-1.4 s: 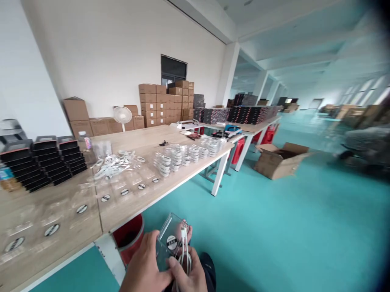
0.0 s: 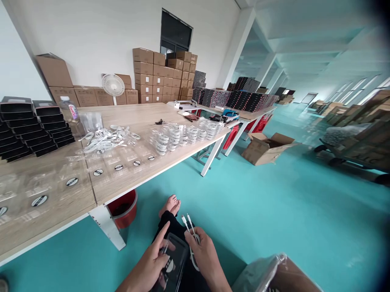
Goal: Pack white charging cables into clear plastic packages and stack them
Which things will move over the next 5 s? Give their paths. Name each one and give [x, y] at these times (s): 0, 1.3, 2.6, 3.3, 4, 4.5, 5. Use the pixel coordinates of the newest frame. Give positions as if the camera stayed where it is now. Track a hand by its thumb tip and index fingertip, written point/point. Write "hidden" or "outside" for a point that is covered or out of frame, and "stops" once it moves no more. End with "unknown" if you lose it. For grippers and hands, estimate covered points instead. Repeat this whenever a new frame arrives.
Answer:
clear plastic package: [170, 261] [161, 232] [161, 251] [153, 253] [156, 251] [157, 254] [157, 255]
coiled white charging cable: [193, 243] [189, 262] [167, 268] [160, 272] [163, 268] stops
left hand: [169, 252]/[167, 222] [153, 223]/[137, 218] [162, 245]/[160, 239] [156, 236]/[152, 247] [159, 234]/[154, 240] [160, 237]/[159, 234] [159, 236]/[159, 235]
right hand: [185, 230]/[188, 240] [183, 240]/[185, 253] [164, 249]/[165, 262] [159, 260]/[157, 265] [166, 249]/[165, 252] [167, 246]/[167, 262] [165, 248]/[162, 259]

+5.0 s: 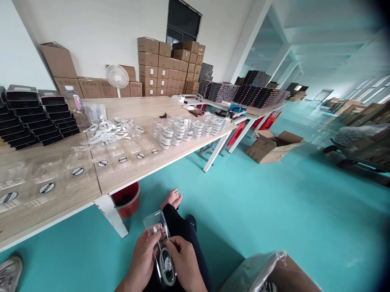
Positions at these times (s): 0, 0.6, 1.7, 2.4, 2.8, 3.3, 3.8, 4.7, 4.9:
clear plastic package: [160, 245] [162, 249] [153, 245] [159, 256] [157, 256] [160, 253] [167, 262] [176, 271] [182, 273]
coiled white charging cable: [166, 260] [168, 268] [159, 256] [161, 269] [158, 270] [160, 262] [165, 275] [171, 286] [178, 285]
left hand: [162, 228]/[162, 226] [168, 235]/[166, 235] [152, 226]/[151, 228] [167, 234]/[163, 240] [162, 231]/[160, 236] [161, 232]/[160, 223] [172, 242]/[170, 231] [180, 277]/[182, 254] outside/[186, 254]
right hand: [167, 239]/[165, 249] [169, 248]/[170, 257] [171, 257]/[171, 245] [163, 256]/[163, 238] [158, 263]/[158, 244] [164, 268]/[163, 258] [172, 247]/[175, 229] [177, 269]/[177, 253] [186, 269]/[185, 267]

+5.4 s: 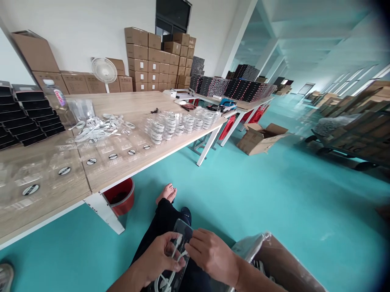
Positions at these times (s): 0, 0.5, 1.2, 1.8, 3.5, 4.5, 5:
clear plastic package: [175, 256] [173, 247] [173, 251] [165, 240] [162, 197] hidden hidden
coiled white charging cable: [169, 268] [170, 262] [170, 264] [165, 248] [161, 202] hidden hidden
left hand: [182, 266]/[183, 236] [179, 246]/[179, 230] [176, 255]/[186, 234] [166, 229]/[165, 216] [154, 193]/[145, 177] [126, 114]/[119, 109] [113, 129]/[110, 127]
right hand: [184, 250]/[191, 262] [181, 234]/[179, 235] [179, 229]/[181, 216] [172, 258]/[169, 232] unknown

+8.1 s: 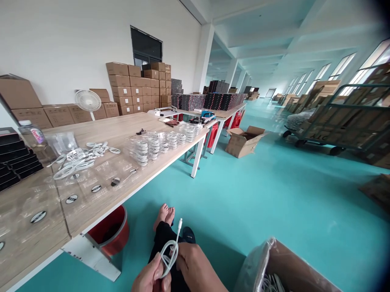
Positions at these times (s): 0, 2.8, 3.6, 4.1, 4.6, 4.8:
coiled white charging cable: [169, 254] [187, 230] [196, 241] [201, 248] [193, 257] [190, 263]
clear plastic package: hidden [167, 222] [175, 237] [180, 246] [171, 259] [167, 263]
round black-and-white label: [115, 182] [115, 182] [129, 192] [141, 199] hidden hidden
right hand: [172, 251]/[176, 267] [173, 221]/[181, 225] unknown

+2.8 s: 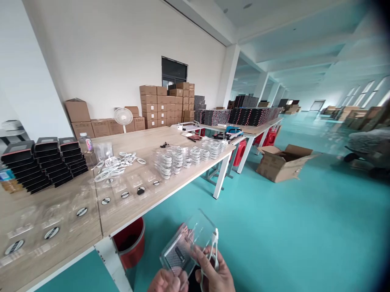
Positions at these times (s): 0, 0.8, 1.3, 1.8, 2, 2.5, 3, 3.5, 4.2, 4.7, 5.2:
coiled white charging cable: [210, 260] [221, 277] [228, 289] outside outside outside outside outside outside outside outside
clear plastic package: [188, 245] [196, 265] [201, 278] [191, 291] outside outside outside outside stops
round black-and-white label: [141, 191] [154, 203] [164, 213] hidden hidden hidden hidden outside outside hidden hidden

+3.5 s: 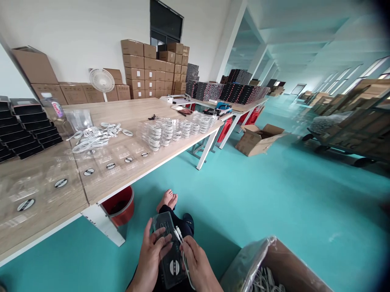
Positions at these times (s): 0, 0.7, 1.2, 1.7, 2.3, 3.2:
coiled white charging cable: [185, 255] [178, 260] [176, 260] [179, 263] [176, 268] [169, 268]
clear plastic package: [169, 249] [169, 250] [170, 249] [169, 251] [170, 254] [161, 254]
left hand: [163, 231]/[151, 219] [168, 233]/[169, 233] [170, 239]/[168, 231] [159, 231]/[149, 219] [169, 236]/[167, 239] [162, 233]/[156, 239]
right hand: [181, 238]/[183, 253] [170, 248]/[175, 256] [171, 247]/[174, 257] [173, 238]/[173, 252] [170, 246]/[173, 260] [169, 259]/[169, 258]

